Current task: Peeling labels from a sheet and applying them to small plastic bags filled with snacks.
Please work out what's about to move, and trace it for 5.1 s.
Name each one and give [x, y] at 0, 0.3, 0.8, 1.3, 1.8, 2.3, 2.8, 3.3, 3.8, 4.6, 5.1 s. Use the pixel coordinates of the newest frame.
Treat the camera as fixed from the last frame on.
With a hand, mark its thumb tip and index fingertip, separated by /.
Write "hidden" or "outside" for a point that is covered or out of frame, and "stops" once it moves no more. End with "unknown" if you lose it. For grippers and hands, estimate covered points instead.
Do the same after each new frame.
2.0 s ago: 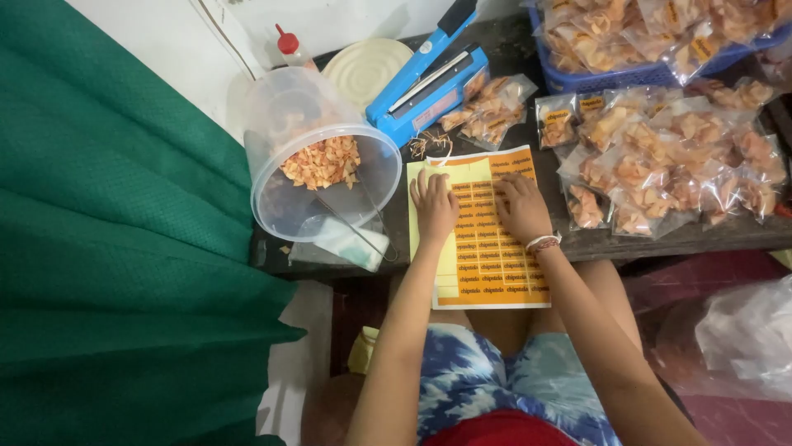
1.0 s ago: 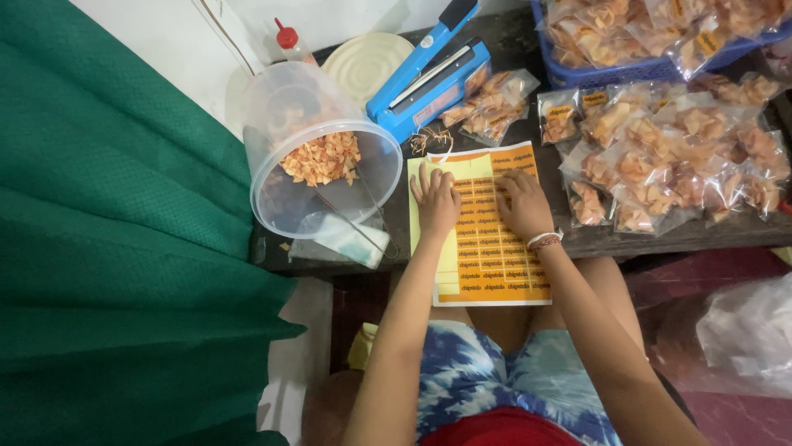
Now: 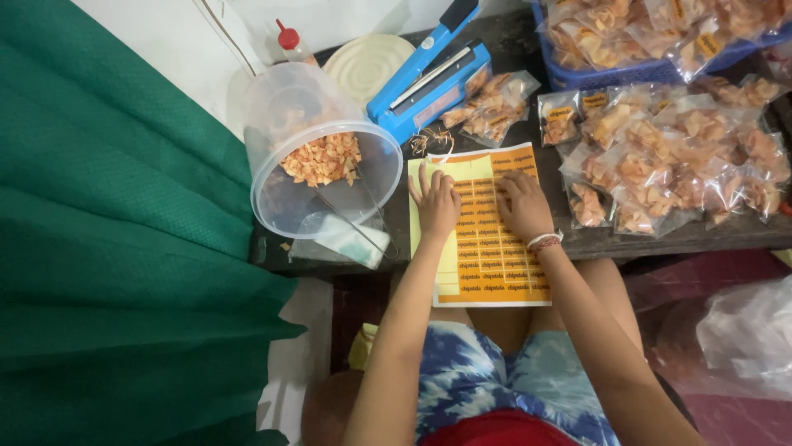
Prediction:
small orange label: [463, 185] [463, 185] [463, 185] [465, 184] [465, 184] [463, 183] [455, 170] [476, 159] [485, 181] [502, 185] [507, 180]
left hand: [450, 193]/[452, 189] [450, 192]/[453, 189] [451, 193]/[452, 188] [453, 191]/[457, 190] [457, 188]/[458, 192] [450, 191]/[458, 190] [447, 192]/[454, 181] [460, 194]/[472, 170] [467, 199]/[487, 183] [470, 196]/[470, 179] [481, 198]/[469, 173]
right hand: [498, 196]/[497, 185] [500, 197]/[498, 185] [499, 196]/[499, 185] [499, 198]/[498, 185] [498, 196]/[498, 184] [498, 197]/[498, 185] [498, 197]/[499, 185] [504, 198]/[502, 182] [497, 203]/[488, 185] [506, 193]/[505, 185] [511, 194]/[512, 166]

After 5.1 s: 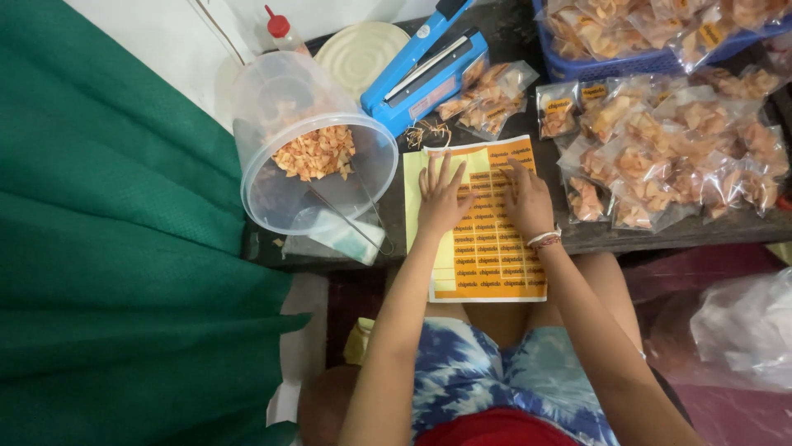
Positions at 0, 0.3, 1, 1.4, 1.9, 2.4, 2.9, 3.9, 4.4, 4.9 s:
left hand: [477, 192]/[465, 166] [484, 190]/[462, 159] [476, 180]/[466, 151] [474, 179]/[468, 160] [473, 179]/[468, 167] [473, 179]/[465, 158] [475, 179]/[474, 159] [451, 175]/[437, 151] [464, 172]/[440, 162] [464, 173]/[439, 160]

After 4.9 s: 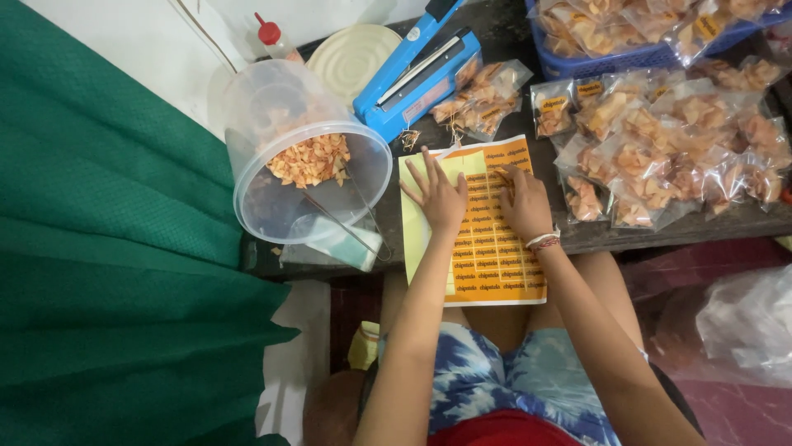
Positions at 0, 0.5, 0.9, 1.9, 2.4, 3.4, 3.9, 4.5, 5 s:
left hand: [460, 175]/[435, 162] [460, 176]/[435, 161] [461, 175]/[435, 161] [461, 176]/[436, 158] [454, 176]/[430, 151] [454, 148]/[450, 141] [450, 184]/[435, 159] [447, 190]/[437, 171] [471, 176]/[449, 152]

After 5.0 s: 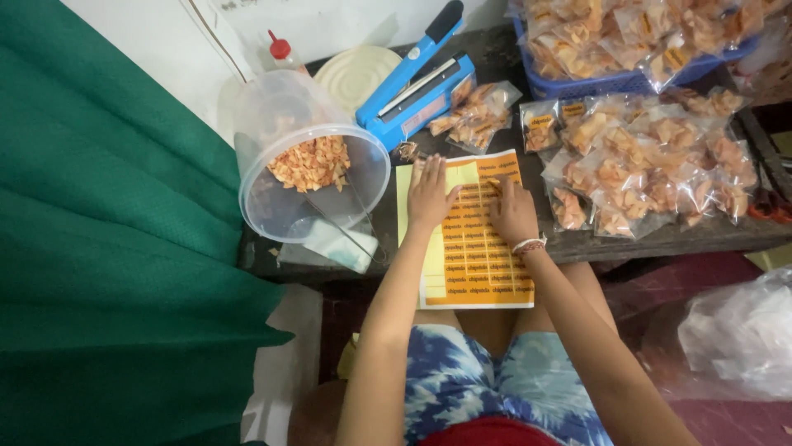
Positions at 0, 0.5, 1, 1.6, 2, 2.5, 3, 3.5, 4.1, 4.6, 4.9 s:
small orange label: [494, 183] [492, 183] hidden hidden hidden hidden hidden [508, 142] stops
left hand: [464, 182]/[444, 160] [436, 190]/[422, 172] [461, 193]/[455, 174] [473, 203]/[459, 181] [471, 204]/[456, 180] [469, 202]/[456, 177] [471, 211]/[474, 192] [481, 212]/[481, 212] [483, 210]/[483, 214] [493, 204]/[495, 202] [493, 201]/[493, 203]
right hand: [497, 199]/[496, 178] [495, 199]/[496, 181] [499, 198]/[498, 166] [497, 193]/[500, 172] [537, 164]/[535, 148] [607, 157]/[637, 137] [557, 151]/[586, 137] [496, 150]/[497, 151] [503, 147]/[505, 150] stops

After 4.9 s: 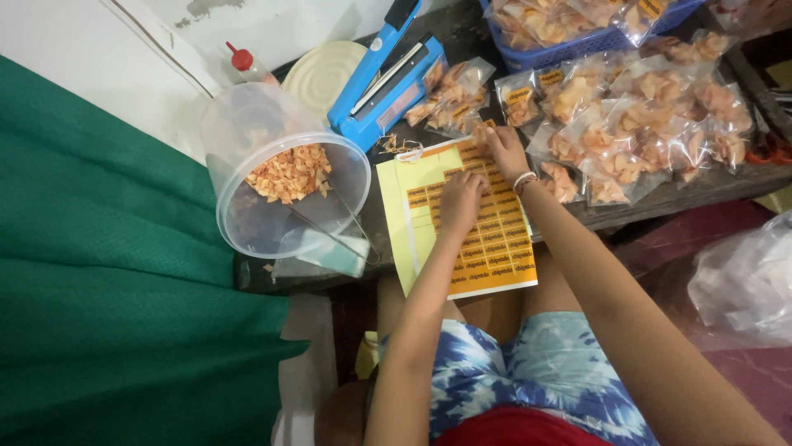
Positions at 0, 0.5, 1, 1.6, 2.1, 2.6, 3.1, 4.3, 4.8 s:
thin sticker waste strip: hidden [456, 173] [459, 184] [469, 188] [465, 181] [416, 142] stops
left hand: [484, 184]/[485, 186] [456, 176]/[459, 176] [448, 176]/[449, 176] [472, 192]/[471, 191] [465, 180]/[466, 183] [415, 165]/[420, 144] [414, 151]/[409, 138] [413, 189]/[410, 179] [417, 175]/[394, 146]

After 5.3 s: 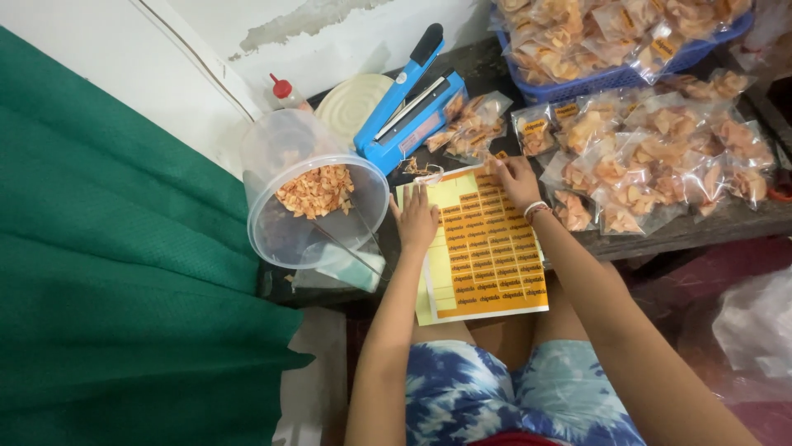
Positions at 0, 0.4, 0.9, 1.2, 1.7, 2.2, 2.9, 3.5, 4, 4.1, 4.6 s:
left hand: [436, 208]/[423, 186] [446, 205]/[426, 187] [446, 204]/[435, 184] [444, 203]/[432, 177] [433, 181]/[411, 156] [437, 199]/[420, 180] [437, 201]/[425, 177] [428, 171]/[419, 149] [419, 148]/[420, 146] [419, 149]/[417, 143] [425, 165]/[422, 163]

